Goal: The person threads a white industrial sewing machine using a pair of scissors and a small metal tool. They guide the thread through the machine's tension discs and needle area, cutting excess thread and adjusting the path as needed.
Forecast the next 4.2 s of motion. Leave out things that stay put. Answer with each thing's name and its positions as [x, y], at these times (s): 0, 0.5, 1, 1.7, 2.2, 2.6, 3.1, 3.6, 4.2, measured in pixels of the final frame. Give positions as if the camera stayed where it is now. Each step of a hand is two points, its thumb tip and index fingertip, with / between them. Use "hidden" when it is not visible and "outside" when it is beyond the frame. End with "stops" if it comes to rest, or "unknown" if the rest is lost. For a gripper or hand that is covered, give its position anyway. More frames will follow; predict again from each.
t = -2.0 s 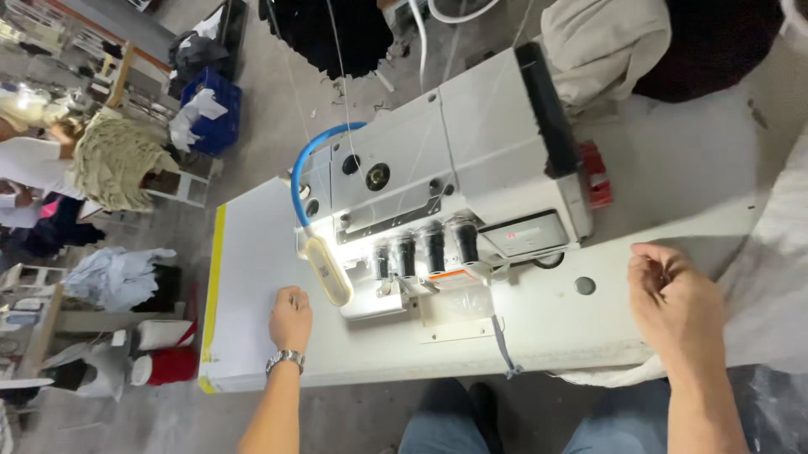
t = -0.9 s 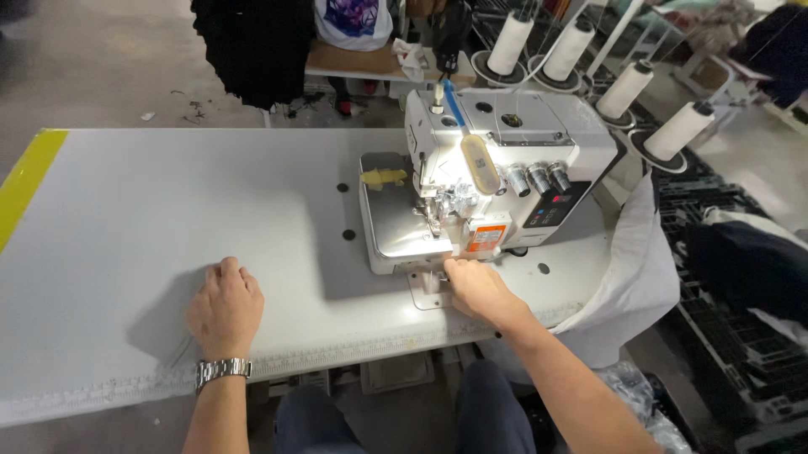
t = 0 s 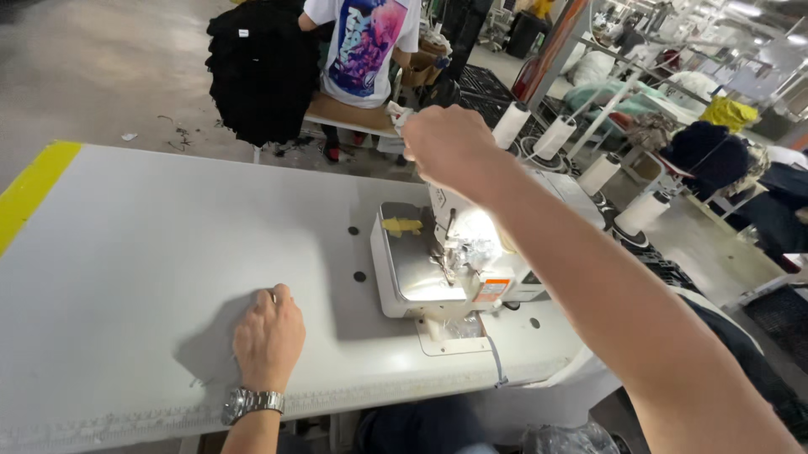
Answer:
metal tweezers: [213, 367] [217, 364] [362, 309] [304, 296] [341, 344] [431, 344] [484, 344] [568, 296] [545, 294]
blue-handled thread snips: [438, 217] [407, 149] [410, 150] [409, 154] [482, 308] [525, 316] [551, 311] stops
presser foot arm with yellow tape: [441, 256] [441, 256] [447, 263] [395, 235] [384, 237] stops
left hand: [283, 301]/[279, 302] [278, 295]/[275, 303] [456, 288]/[425, 285] [373, 243]/[358, 246] [333, 303]/[343, 299] [415, 307]/[421, 302] [476, 323]/[474, 318] [458, 259]/[432, 219] [452, 259]/[426, 218]
right hand: [425, 157]/[432, 165] [421, 171]/[429, 167] [419, 178]/[439, 165] [423, 177]/[432, 166] [443, 336]/[457, 301] [513, 324]/[517, 310] [482, 362]/[466, 322] [540, 291]/[543, 280] [519, 270]/[523, 264]

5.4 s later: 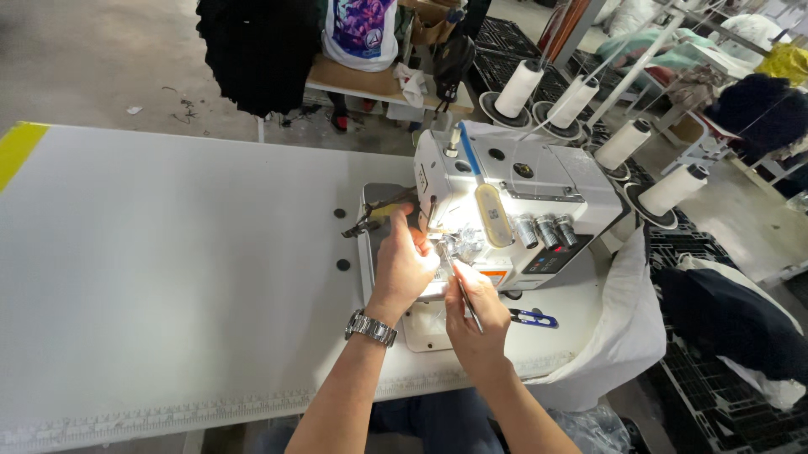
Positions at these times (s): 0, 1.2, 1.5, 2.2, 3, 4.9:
metal tweezers: [465, 298] [467, 314] [468, 316] [513, 314] hidden [502, 299]
blue-handled thread snips: [533, 318] [533, 318] [533, 318] [488, 295] [450, 276] [524, 305]
left hand: [418, 249]/[414, 214] [427, 244]/[419, 222] [436, 251]/[422, 221] [445, 248]/[440, 263] [426, 247]/[422, 232] [431, 388]/[450, 384]
right hand: [452, 283]/[455, 267] [444, 296]/[442, 281] [450, 303]/[451, 286] [543, 323]/[538, 328] [450, 286]/[466, 302] [454, 324]/[452, 309]

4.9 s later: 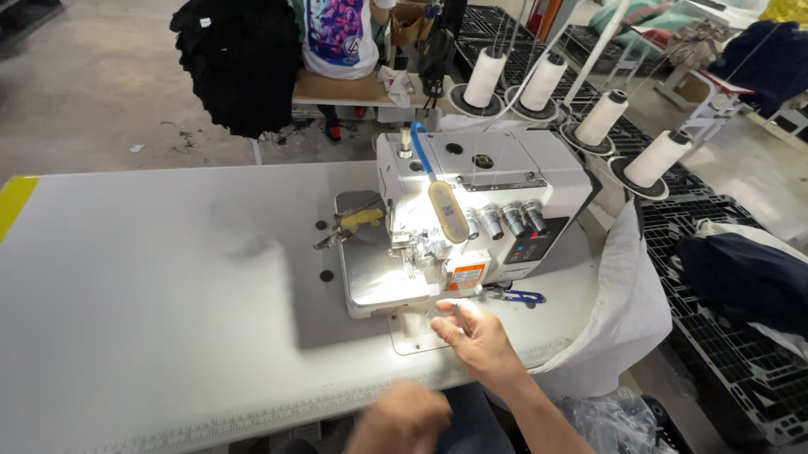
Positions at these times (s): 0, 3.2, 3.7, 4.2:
white thread strands: hidden hidden [373, 316] [364, 281]

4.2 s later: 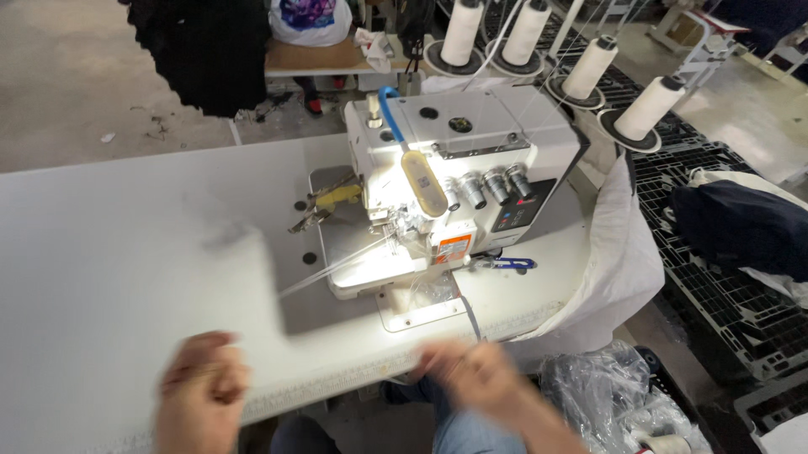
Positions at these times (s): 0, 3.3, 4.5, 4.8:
blue-handled thread snips: [508, 264] [450, 280] [502, 218] [493, 192]
white thread strands: [335, 267] [363, 248] [392, 242] [394, 243]
left hand: [230, 354]/[226, 345] outside [377, 253]/[388, 242] [376, 252]/[385, 247]
right hand: [431, 359]/[413, 372] [421, 274]/[410, 278] [497, 198]/[479, 178] [503, 193]/[471, 166]

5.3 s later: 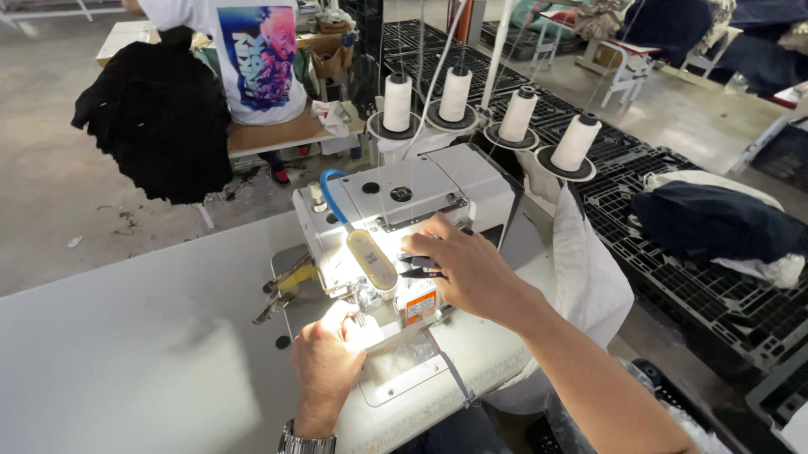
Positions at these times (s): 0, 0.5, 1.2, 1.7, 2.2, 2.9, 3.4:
blue-handled thread snips: [422, 267] [407, 270] [403, 265] [406, 265] stops
white thread strands: [360, 318] [360, 318] [363, 317] [361, 332] [350, 321] [352, 314] [332, 330]
left hand: [340, 332]/[357, 317] [343, 332]/[359, 315] [351, 327]/[358, 320] [372, 417]/[383, 408] outside [360, 334]/[360, 343] [359, 337]/[366, 351]

